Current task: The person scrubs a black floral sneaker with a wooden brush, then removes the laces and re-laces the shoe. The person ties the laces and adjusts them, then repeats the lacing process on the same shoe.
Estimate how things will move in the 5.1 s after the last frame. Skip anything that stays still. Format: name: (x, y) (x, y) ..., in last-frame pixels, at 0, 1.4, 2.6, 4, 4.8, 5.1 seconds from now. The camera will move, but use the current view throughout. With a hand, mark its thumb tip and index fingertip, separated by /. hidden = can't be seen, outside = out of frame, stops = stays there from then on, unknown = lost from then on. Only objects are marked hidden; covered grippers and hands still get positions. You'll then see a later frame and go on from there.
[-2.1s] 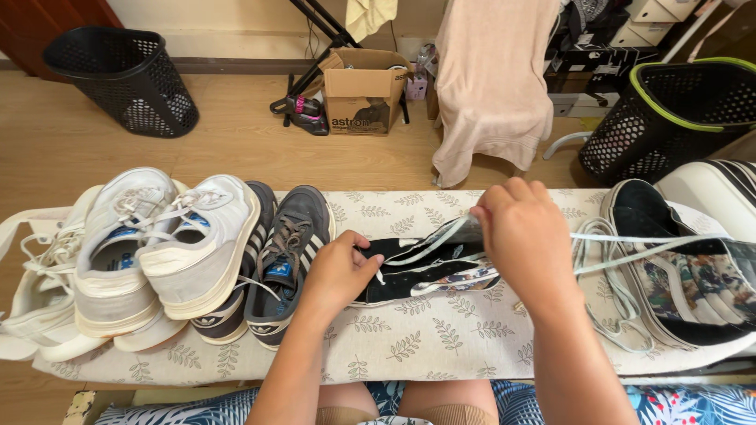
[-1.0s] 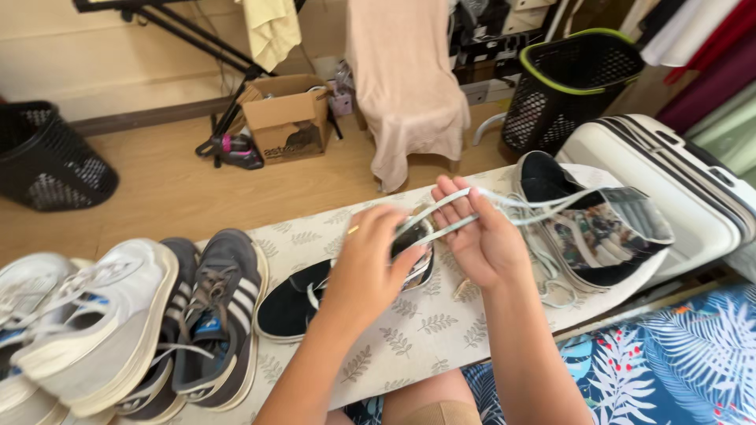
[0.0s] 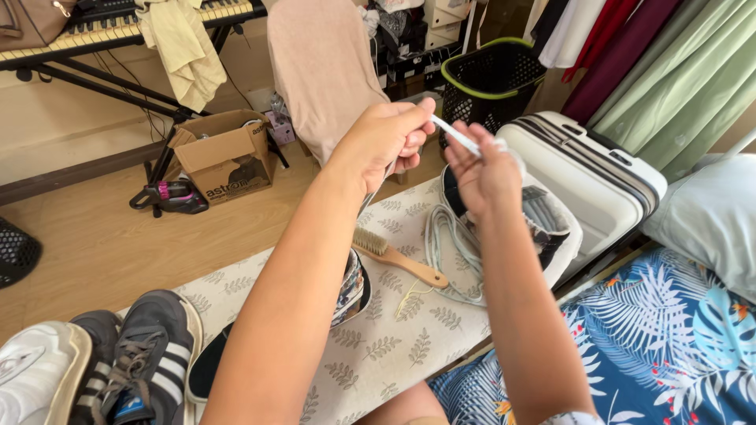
black floral high-top sneaker: (350, 290) (350, 290) (254, 307) (227, 324) (278, 295) (282, 295)
pale blue-white shoelace: (455, 133) (438, 191) (301, 278) (304, 271) (309, 268) (312, 269)
left hand: (428, 104)/(426, 132) (429, 116)/(429, 141) (227, 359)/(225, 354) (202, 336)/(205, 337) (211, 340)/(209, 325) (210, 337)/(209, 325)
right hand: (490, 139)/(473, 128) (458, 158)/(446, 165) (245, 346)/(248, 331) (255, 326)/(263, 333) (234, 323)/(254, 325) (237, 324)/(259, 323)

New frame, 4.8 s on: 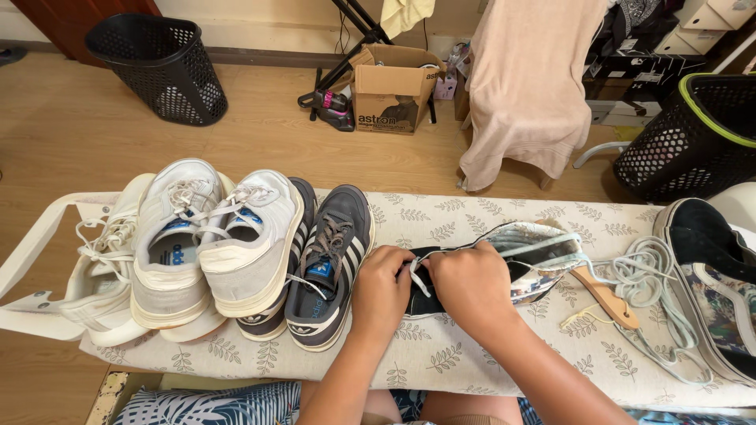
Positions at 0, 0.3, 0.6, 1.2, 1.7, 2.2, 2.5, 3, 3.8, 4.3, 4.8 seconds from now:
black floral high-top sneaker: (508, 266) (508, 267) (508, 269) (506, 267) (506, 270) (504, 268) (504, 267) (460, 274) (410, 273) stops
pale blue-white shoelace: (526, 250) (525, 253) (528, 253) (529, 251) (530, 254) (529, 255) (528, 255) (486, 246) (562, 259) outside outside
left hand: (405, 270)/(409, 257) (406, 268)/(410, 257) (409, 263)/(410, 255) (410, 265)/(410, 258) (412, 272)/(423, 266) (410, 273)/(413, 257) (409, 268)/(407, 262) (404, 273)/(413, 256) (552, 275)/(554, 254) (729, 204)/(728, 204) outside
right hand: (428, 266)/(443, 275) (426, 266)/(441, 275) (426, 257)/(428, 261) (433, 266)/(443, 272) (432, 268)/(440, 274) (422, 273)/(432, 276) (428, 275)/(440, 282) (513, 245)/(522, 244) (571, 268)/(571, 256) outside outside

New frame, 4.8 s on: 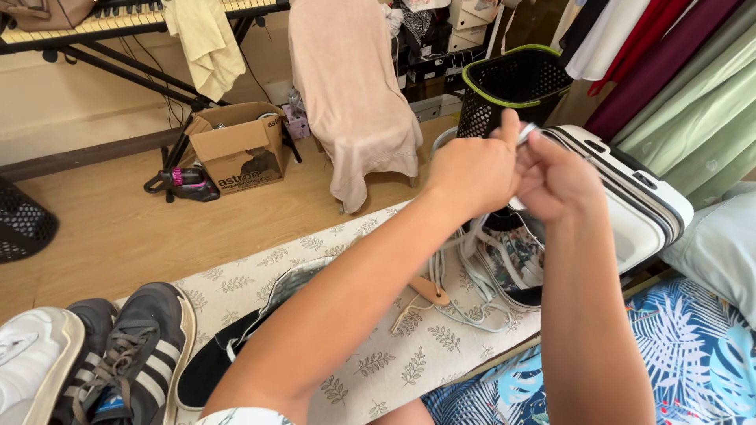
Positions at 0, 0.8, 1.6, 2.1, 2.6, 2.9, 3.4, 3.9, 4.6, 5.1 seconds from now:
black floral high-top sneaker: (254, 331) (254, 331) (254, 331) (254, 331) (303, 316) (310, 314) (305, 296) (293, 302) (261, 336) (282, 341)
pale blue-white shoelace: (526, 132) (390, 199) (368, 230) (364, 273) (336, 288) (315, 304) (306, 299) (292, 279) (223, 274) (251, 251)
left hand: (513, 165)/(500, 122) (302, 221)/(298, 242) (297, 196)/(307, 194) (494, 263)/(474, 221) (223, 330)/(216, 310) (257, 402)/(213, 324) (249, 389)/(200, 309) (280, 398)/(211, 342) (247, 365)/(210, 329) (277, 366)/(283, 350)
right hand: (542, 122)/(520, 124) (475, 168)/(462, 161) (454, 194)/(428, 190) (466, 243)/(442, 227) (373, 285)/(386, 268) (344, 314)/(330, 272) (330, 298)/(327, 279) (304, 276)/(295, 252) (250, 234)/(212, 239) (237, 211)/(213, 222)

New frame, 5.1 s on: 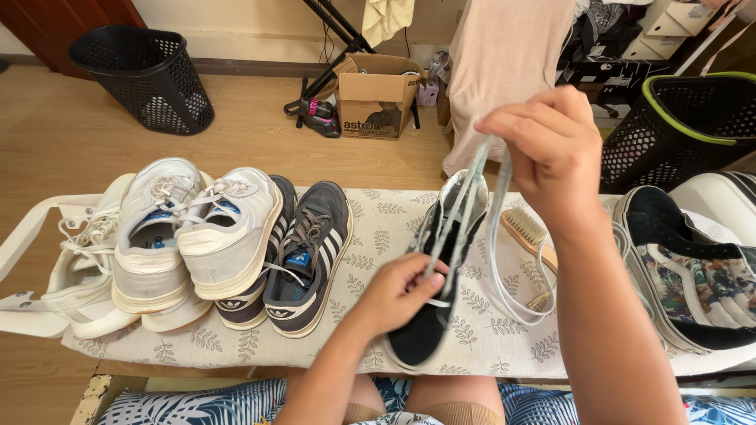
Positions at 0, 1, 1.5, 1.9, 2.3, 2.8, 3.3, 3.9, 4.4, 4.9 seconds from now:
black floral high-top sneaker: (439, 266) (445, 263) (444, 266) (449, 264) (448, 262) (448, 262) (448, 262) (456, 262) (445, 256) (453, 251)
pale blue-white shoelace: (478, 171) (460, 237) (466, 239) (470, 237) (462, 240) (464, 275) (475, 281) (451, 288) (446, 286) (481, 271)
left hand: (443, 282)/(444, 272) (447, 283)/(451, 256) (419, 292)/(428, 283) (443, 300)/(445, 281) (448, 274)/(455, 274) (377, 168)/(392, 154) (348, 166)/(335, 167) (435, 312)/(429, 277) (437, 304)/(426, 273) (474, 274)/(475, 271)
right hand: (504, 128)/(490, 129) (448, 286)/(449, 277) (465, 290)/(462, 286) (469, 287)/(467, 280) (454, 279)/(456, 270) (572, 214)/(553, 216) (633, 222)/(618, 230) (456, 309)/(478, 286) (459, 297)/(469, 272) (490, 279)/(489, 264)

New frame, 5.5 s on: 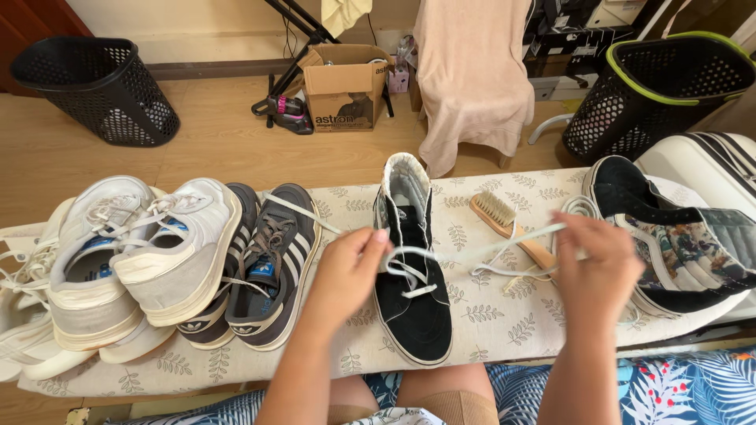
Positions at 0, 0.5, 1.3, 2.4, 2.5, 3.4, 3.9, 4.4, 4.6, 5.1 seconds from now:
pale blue-white shoelace: (455, 253) (408, 228) (443, 250) (445, 286) (446, 286) (441, 281) (429, 284) (378, 259) (380, 264) (424, 274)
left hand: (386, 230)/(391, 247) (335, 234)/(343, 237) (426, 260)/(413, 273) (423, 284)/(425, 275) (425, 284)/(426, 274) (425, 279)/(424, 274) (422, 275)/(419, 275) (285, 238)/(283, 234) (321, 249)/(320, 234) (416, 270)/(413, 264)
right hand: (554, 223)/(550, 211) (497, 230)/(493, 213) (469, 246)/(465, 231) (448, 269)/(452, 264) (448, 269)/(452, 265) (439, 270)/(441, 260) (438, 278)/(426, 259) (445, 266)/(438, 258) (443, 262)/(436, 254) (434, 261)/(429, 247)

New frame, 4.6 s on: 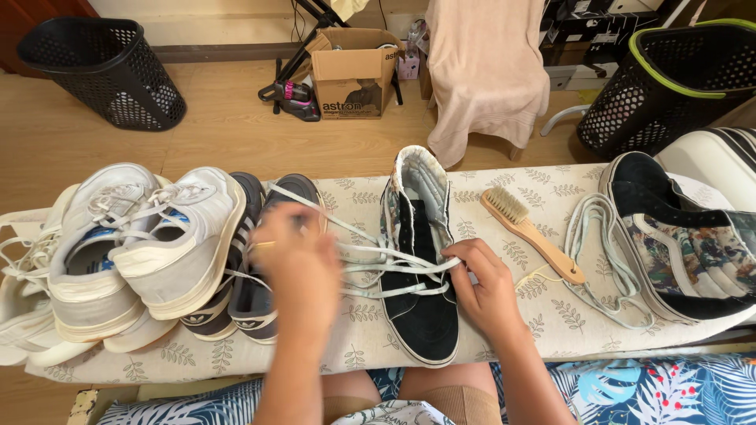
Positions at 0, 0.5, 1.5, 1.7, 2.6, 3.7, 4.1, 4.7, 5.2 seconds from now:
pale blue-white shoelace: (390, 262) (435, 274) (444, 272) (426, 271) (442, 275) (392, 267) (434, 276) (423, 278) (393, 227)
left hand: (330, 245)/(329, 229) (427, 269)/(424, 263) (435, 266)/(430, 263) (405, 255)/(400, 255) (432, 268)/(426, 267) (354, 265)/(351, 267) (425, 272)/(427, 271) (429, 274)/(406, 272) (374, 188)/(364, 203)
right hand: (455, 262)/(449, 253) (446, 261)/(441, 245) (453, 257)/(452, 246) (451, 255)/(451, 248) (451, 257)/(450, 246) (449, 268)/(443, 250) (450, 267)/(438, 256) (452, 263)/(435, 252) (411, 256)/(410, 232)

